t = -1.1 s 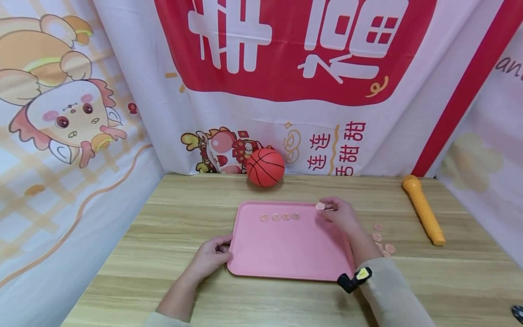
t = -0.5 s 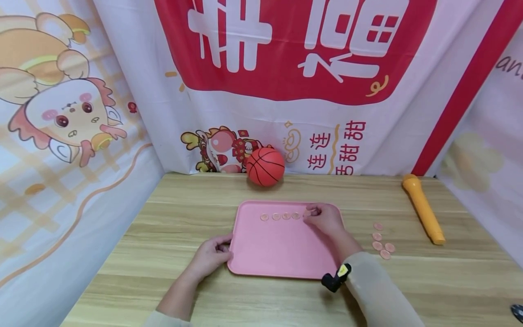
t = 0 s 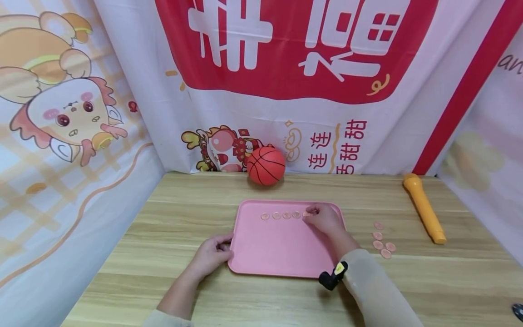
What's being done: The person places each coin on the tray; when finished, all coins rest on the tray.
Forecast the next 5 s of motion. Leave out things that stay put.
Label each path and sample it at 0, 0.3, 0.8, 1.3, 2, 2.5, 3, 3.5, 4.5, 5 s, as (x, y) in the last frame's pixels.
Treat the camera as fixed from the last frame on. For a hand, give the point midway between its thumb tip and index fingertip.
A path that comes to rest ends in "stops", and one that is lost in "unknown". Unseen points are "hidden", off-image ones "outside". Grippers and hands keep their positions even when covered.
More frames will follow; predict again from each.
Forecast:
small copper coin: (391, 246) (391, 246) (391, 246) (391, 246) (391, 246) (390, 246) (390, 246) (392, 245) (359, 224) (326, 218)
right hand: (301, 214) (301, 214) (308, 212) (341, 218) (381, 233) (382, 240) (382, 243) (385, 243) (352, 222) (321, 218)

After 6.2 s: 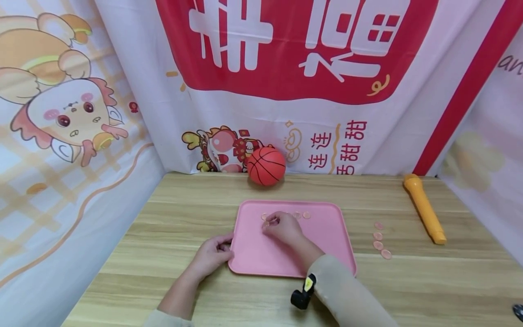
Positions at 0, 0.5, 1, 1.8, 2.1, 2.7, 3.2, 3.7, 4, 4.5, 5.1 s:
right hand: (260, 226) (259, 227) (262, 223) (310, 219) (333, 226) (369, 237) (375, 248) (378, 253) (378, 252) (379, 252) (375, 245)

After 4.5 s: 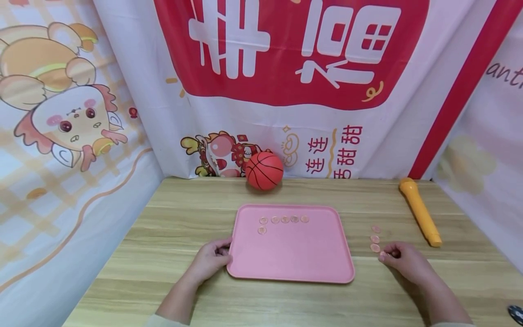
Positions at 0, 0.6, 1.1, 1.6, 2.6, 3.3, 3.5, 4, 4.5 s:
small copper coin: (382, 253) (381, 251) (365, 239) (335, 229) (279, 224) (274, 229) stops
right hand: (376, 254) (372, 247) (357, 236) (328, 228) (273, 226) (268, 229) (269, 229) (269, 229) (287, 223)

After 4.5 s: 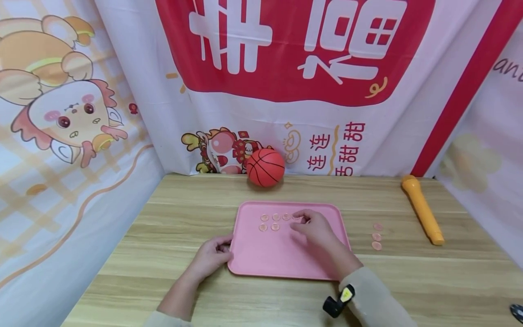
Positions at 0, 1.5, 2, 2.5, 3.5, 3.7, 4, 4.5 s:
small copper coin: (376, 245) (376, 245) (376, 244) (376, 244) (378, 244) (377, 244) (377, 242) (367, 233)
right hand: (288, 221) (367, 238) (369, 243) (370, 243) (373, 245) (373, 244) (372, 241) (360, 228)

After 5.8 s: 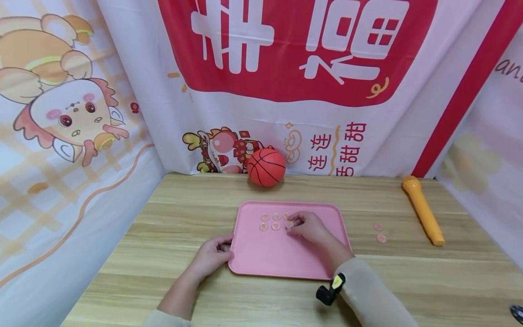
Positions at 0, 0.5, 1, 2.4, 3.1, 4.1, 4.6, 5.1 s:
small copper coin: (382, 238) (382, 238) (382, 238) (382, 238) (381, 236) (375, 227) (347, 220) (316, 216)
right hand: (284, 225) (281, 227) (283, 226) (377, 232) (375, 235) (366, 224) (341, 219) (312, 218)

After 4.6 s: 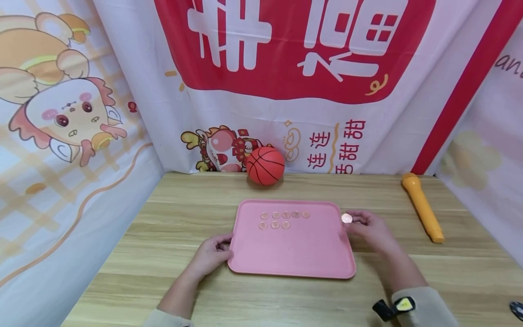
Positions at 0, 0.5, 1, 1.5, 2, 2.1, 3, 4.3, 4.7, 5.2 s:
small copper coin: (346, 218) (315, 214) (298, 221) stops
right hand: (340, 217) (311, 216) (294, 222) (292, 223) (292, 224) (293, 223) (347, 209) (372, 221) stops

